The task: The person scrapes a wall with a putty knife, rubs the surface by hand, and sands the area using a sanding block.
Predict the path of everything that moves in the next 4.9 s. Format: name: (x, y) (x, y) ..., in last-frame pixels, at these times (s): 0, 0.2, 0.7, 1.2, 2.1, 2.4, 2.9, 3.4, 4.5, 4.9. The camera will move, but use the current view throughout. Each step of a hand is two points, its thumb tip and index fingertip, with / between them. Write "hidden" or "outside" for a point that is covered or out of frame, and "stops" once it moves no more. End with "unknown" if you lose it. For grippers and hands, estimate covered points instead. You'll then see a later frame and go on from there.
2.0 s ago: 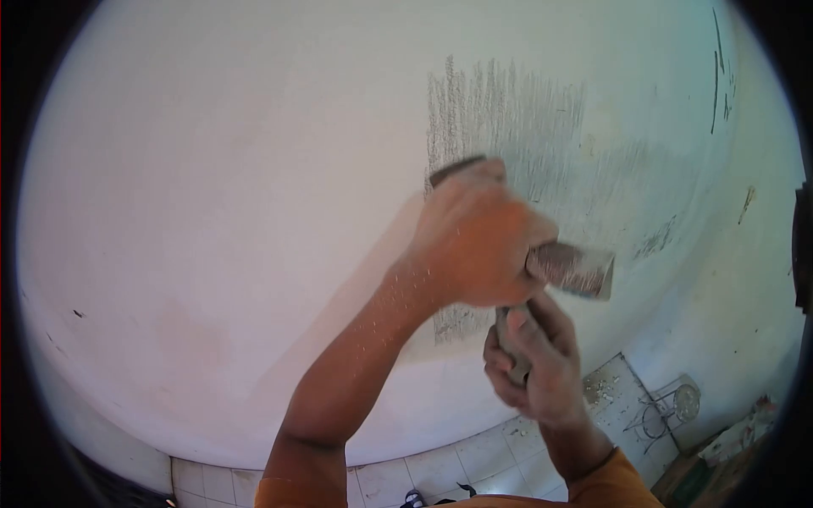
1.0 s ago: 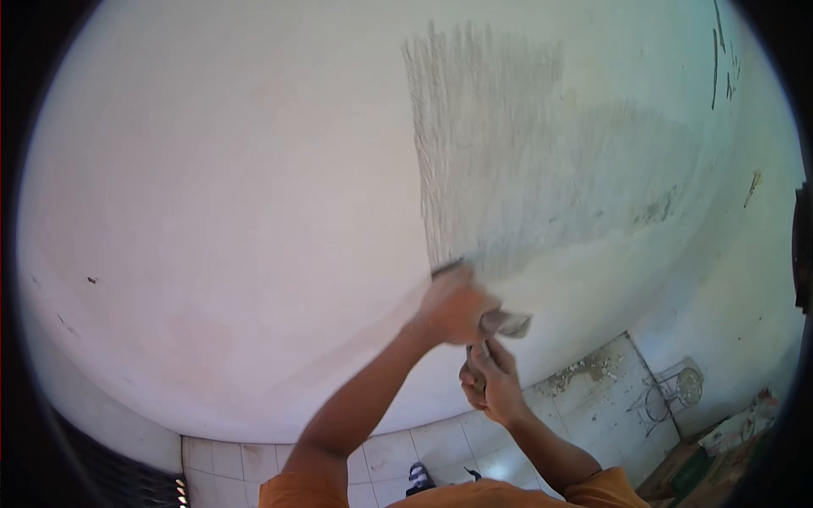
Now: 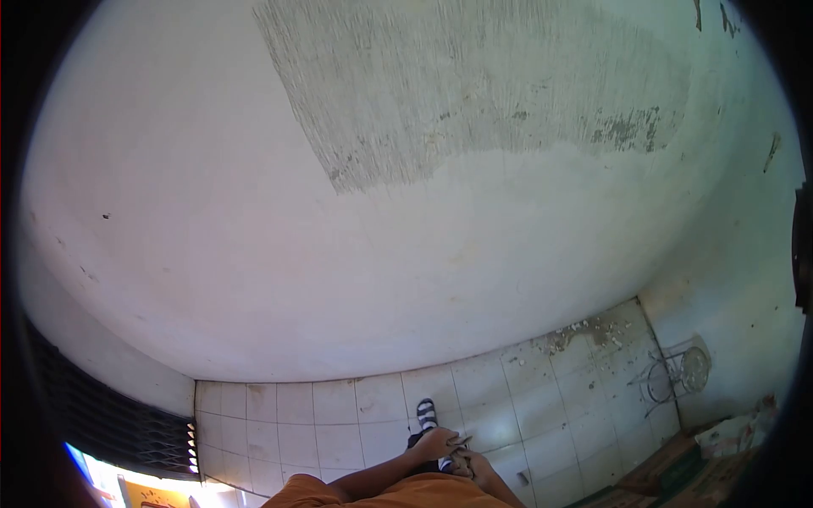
rusty putty knife with green handle: (460, 465) (462, 454) (485, 363) (457, 197) (465, 177) (465, 178) (468, 179) (469, 181) (463, 181) (463, 177)
plaster-crusted putty knife: (460, 441) (465, 430) (486, 345) (497, 245) (508, 220) stops
left hand: (461, 442)/(454, 441) (461, 435)/(460, 430) (489, 342)/(479, 341) (481, 245)/(481, 231) (491, 219)/(486, 206) (492, 219)/(483, 206) (490, 227)/(486, 209) (495, 218)/(489, 203) stops
right hand: (458, 451)/(450, 452) (464, 441)/(458, 439) (487, 355)/(482, 356) (478, 264)/(474, 273) (483, 241)/(483, 254) (482, 240)/(482, 254) (482, 238)/(476, 247) (483, 243)/(478, 252) (478, 243)/(475, 259) (477, 236)/(480, 257)

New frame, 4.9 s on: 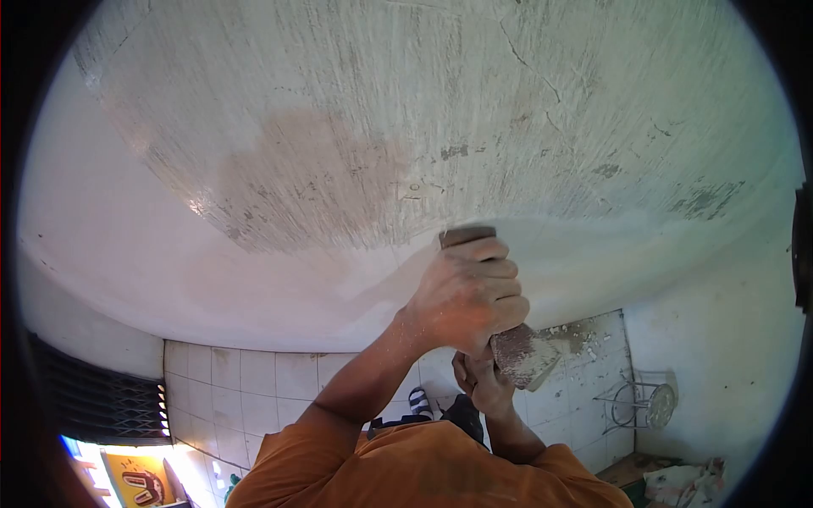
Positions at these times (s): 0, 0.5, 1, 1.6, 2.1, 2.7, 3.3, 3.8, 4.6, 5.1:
rusty putty knife with green handle: (467, 236) (468, 234) (460, 232) (443, 251) (435, 249) (483, 219) (445, 441) (453, 438) (471, 377) (485, 312)
plaster-crusted putty knife: (518, 352) (520, 351) (512, 353) (492, 355) (484, 355) (534, 347) (441, 413) (373, 431) (454, 322) hidden
left hand: (495, 335)/(491, 318) (493, 335)/(486, 317) (488, 335)/(481, 314) (479, 341)/(466, 321) (467, 344)/(457, 321) (508, 322)/(504, 300) (442, 418)/(435, 415) (385, 427)/(389, 434) (473, 363)/(498, 330) (488, 257)/(516, 266)
right hand: (468, 348)/(466, 371) (464, 351)/(458, 360) (454, 354)/(454, 362) (452, 356)/(445, 373) (443, 360)/(442, 370) (483, 339)/(475, 337) (443, 428)/(433, 430) (465, 450)/(454, 432) (475, 415)/(490, 365) (485, 349)/(488, 307)

